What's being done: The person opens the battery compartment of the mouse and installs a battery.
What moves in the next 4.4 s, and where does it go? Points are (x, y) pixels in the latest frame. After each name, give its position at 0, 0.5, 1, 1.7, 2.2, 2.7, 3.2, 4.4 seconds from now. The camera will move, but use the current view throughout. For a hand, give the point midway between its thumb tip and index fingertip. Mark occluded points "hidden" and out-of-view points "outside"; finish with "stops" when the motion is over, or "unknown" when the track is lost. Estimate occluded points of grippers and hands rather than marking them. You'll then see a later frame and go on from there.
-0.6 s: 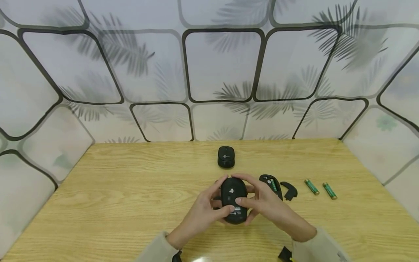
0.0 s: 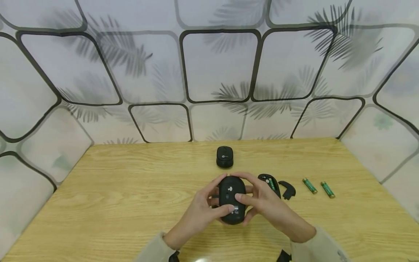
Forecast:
black battery cover: (234, 180) (233, 181) (234, 182) (235, 179) (255, 155) (273, 144) (279, 142) (282, 154)
right hand: (232, 184) (231, 185) (232, 185) (234, 180) (257, 155) (274, 145) (280, 142) (294, 149)

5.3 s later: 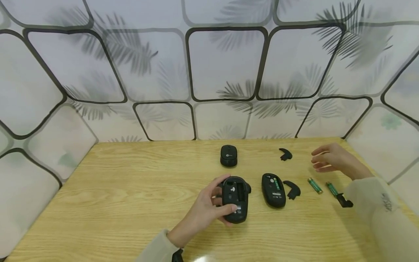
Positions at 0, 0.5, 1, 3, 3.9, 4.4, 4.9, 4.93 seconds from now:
green AA battery: (333, 189) (333, 189) (333, 189) hidden (311, 166) (298, 164) (287, 164) (286, 164)
right hand: (313, 156) (323, 165) (332, 171) unknown

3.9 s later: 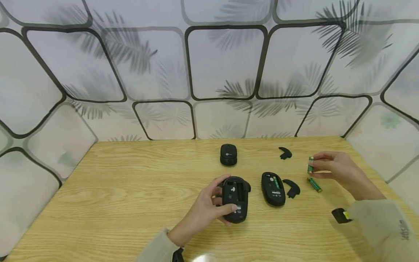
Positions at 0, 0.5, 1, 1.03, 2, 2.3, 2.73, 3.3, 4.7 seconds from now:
green AA battery: (311, 164) (298, 163) (286, 162) (286, 163) (266, 168) (261, 170) (253, 172) (245, 179) (240, 193)
right hand: (307, 161) (295, 159) (284, 159) (283, 159) (264, 164) (259, 165) (253, 167) (245, 173) (235, 181)

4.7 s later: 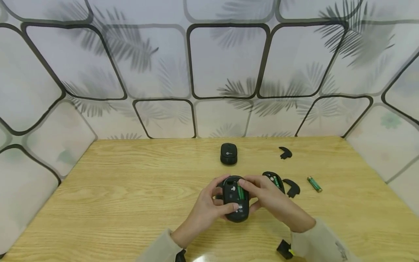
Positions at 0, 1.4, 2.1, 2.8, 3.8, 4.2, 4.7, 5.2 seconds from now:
black wireless mouse: (236, 199) (237, 201) (254, 179) (266, 161) (270, 149) (269, 153) (271, 154) (274, 151)
green AA battery: (241, 192) (242, 194) (258, 174) (270, 155) (274, 146) (272, 149) stops
left hand: (235, 189) (236, 190) (251, 170) (260, 153) (264, 147) (263, 151) (265, 150) (262, 137)
right hand: (236, 181) (236, 186) (252, 167) (266, 150) (276, 145) (275, 148) (277, 150) (278, 140)

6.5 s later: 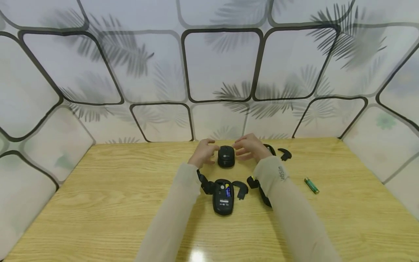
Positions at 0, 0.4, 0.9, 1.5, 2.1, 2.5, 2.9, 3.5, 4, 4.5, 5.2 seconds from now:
black wireless mouse: (226, 156) (226, 156) (225, 153) (222, 152) (226, 164) (228, 177) (230, 189) (230, 192) (230, 190) (231, 185) (230, 193)
left hand: (217, 144) (219, 146) (219, 148) (216, 148) (218, 158) (221, 172) (223, 183) (223, 187) (219, 186) (224, 188) (227, 186)
right hand: (234, 144) (231, 148) (230, 146) (229, 145) (233, 155) (236, 169) (238, 180) (238, 183) (239, 184) (236, 190) (233, 179)

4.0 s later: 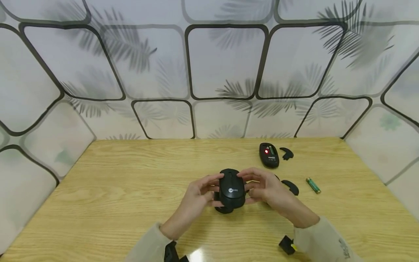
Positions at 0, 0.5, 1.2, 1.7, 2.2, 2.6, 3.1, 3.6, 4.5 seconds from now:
black wireless mouse: (232, 188) (233, 184) (232, 193) (233, 195) (234, 196) (236, 197) (234, 197) (233, 195) (232, 194)
black battery cover: hidden (234, 173) (234, 175) (235, 176) (236, 178) (238, 179) (237, 177) (244, 161) (248, 143)
left hand: (221, 185) (225, 186) (228, 184) (229, 186) (231, 188) (232, 189) (229, 188) stops
right hand: (241, 183) (238, 189) (235, 178) (235, 179) (235, 181) (236, 182) (234, 180) (245, 162) (251, 141)

